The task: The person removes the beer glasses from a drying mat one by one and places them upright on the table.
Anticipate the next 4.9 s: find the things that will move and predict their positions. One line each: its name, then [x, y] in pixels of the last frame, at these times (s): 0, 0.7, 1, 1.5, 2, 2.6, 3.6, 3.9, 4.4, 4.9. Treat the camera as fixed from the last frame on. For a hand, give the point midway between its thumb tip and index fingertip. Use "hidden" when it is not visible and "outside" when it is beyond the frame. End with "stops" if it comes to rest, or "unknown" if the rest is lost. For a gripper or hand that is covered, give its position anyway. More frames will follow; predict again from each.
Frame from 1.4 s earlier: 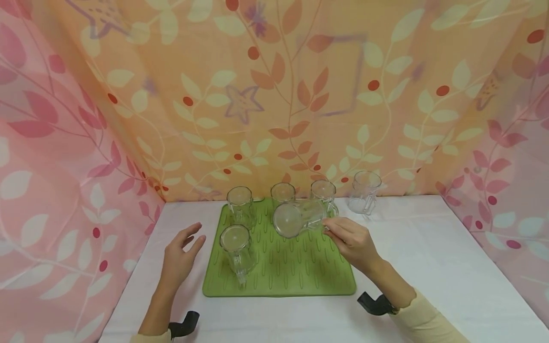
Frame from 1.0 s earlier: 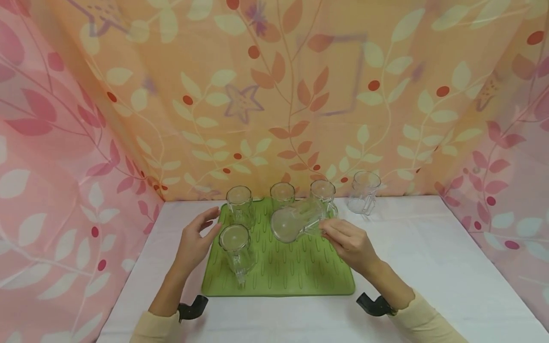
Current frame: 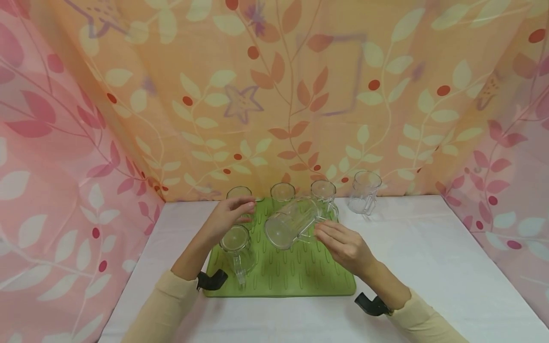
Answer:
clear glass beer mug: [292, 224] [289, 224] [288, 225] [287, 227] [287, 228] [285, 229] [282, 226] [282, 225] [283, 227] [283, 231]
left hand: [254, 202] [270, 205] [278, 208] [286, 213] [285, 214] [285, 215] [280, 217] [279, 216] [278, 219] [277, 223]
right hand: [316, 236] [314, 238] [313, 238] [311, 239] [311, 240] [307, 241] [309, 233] [315, 226] [318, 222] [319, 223]

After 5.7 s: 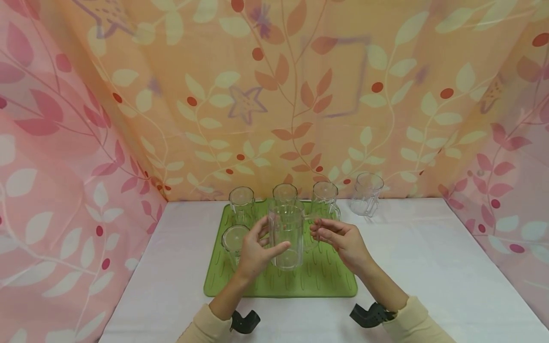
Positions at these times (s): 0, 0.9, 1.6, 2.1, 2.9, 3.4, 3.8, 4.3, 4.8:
clear glass beer mug: [287, 235] [290, 238] [294, 236] [301, 228] [324, 203] [344, 185] [357, 175] [374, 169] [392, 164]
left hand: [281, 229] [283, 232] [286, 230] [285, 226] [256, 225] [231, 227] [219, 236] [212, 246] [211, 254]
right hand: [315, 227] [317, 231] [322, 229] [330, 223] [352, 206] [373, 192] [384, 181] [400, 176] [416, 174]

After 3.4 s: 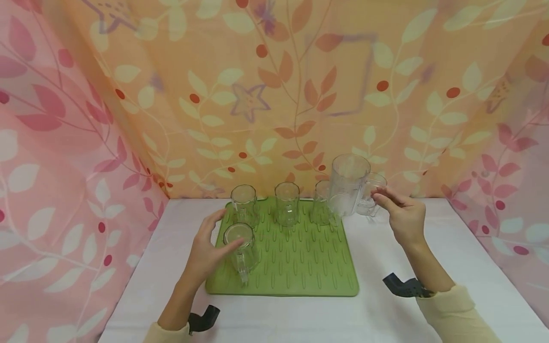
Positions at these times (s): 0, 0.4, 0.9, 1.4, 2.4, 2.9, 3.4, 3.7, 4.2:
clear glass beer mug: [347, 185] [361, 175] [378, 169] [396, 164] [418, 172] [413, 185] [401, 195] [399, 197] [395, 196]
left hand: [233, 226] [221, 234] [214, 245] [212, 252] [215, 269] [218, 273] stops
right hand: [377, 192] [388, 181] [404, 176] [420, 174] [438, 184] [431, 197] [419, 206] [416, 209] [409, 209]

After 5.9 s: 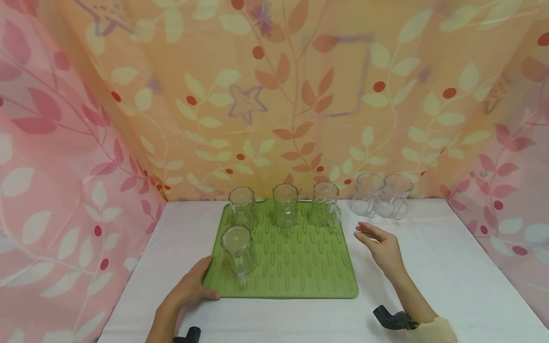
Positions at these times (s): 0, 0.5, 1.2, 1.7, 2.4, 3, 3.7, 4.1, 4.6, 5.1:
clear glass beer mug: [239, 251] [239, 251] [239, 251] [239, 251] [239, 251] [241, 250] [248, 247] [250, 247] [253, 246] [256, 246]
right hand: [358, 229] [322, 236] [273, 255] [249, 275] [233, 283] [241, 280] [261, 265] [266, 260] [273, 253] [276, 249]

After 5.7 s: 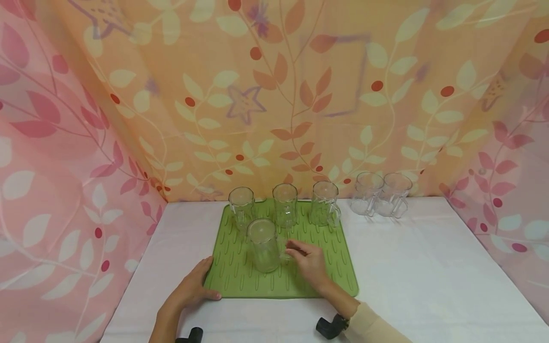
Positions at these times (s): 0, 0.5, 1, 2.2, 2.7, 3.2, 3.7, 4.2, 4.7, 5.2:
clear glass beer mug: [264, 246] [277, 236] [295, 228] [306, 223] [301, 219] [300, 218] [300, 217] [298, 219] [295, 221] [292, 224]
right hand: [285, 248] [298, 238] [318, 233] [331, 231] [328, 229] [326, 228] [324, 228] [322, 231] [319, 233] [316, 236]

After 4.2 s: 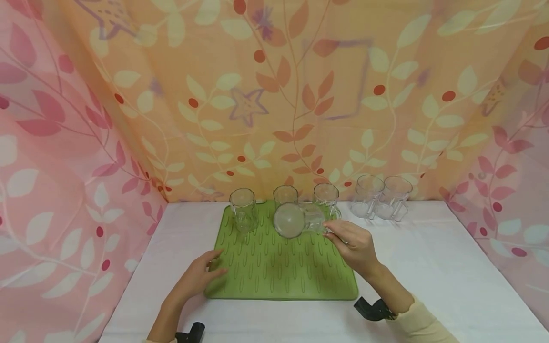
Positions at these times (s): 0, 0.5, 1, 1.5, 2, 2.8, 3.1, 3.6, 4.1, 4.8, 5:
clear glass beer mug: [299, 220] [296, 222] [293, 225] [288, 229] [284, 232] [283, 235] [282, 235] [281, 235] [281, 232] [280, 236] [281, 239]
left hand: [223, 260] [242, 241] [251, 223] [258, 213] [270, 214] [281, 224] [281, 225] [281, 223] [279, 220] [277, 227] [277, 230]
right hand: [323, 232] [320, 234] [317, 238] [311, 243] [308, 246] [306, 247] [306, 247] [304, 248] [306, 242] [317, 230] [317, 230]

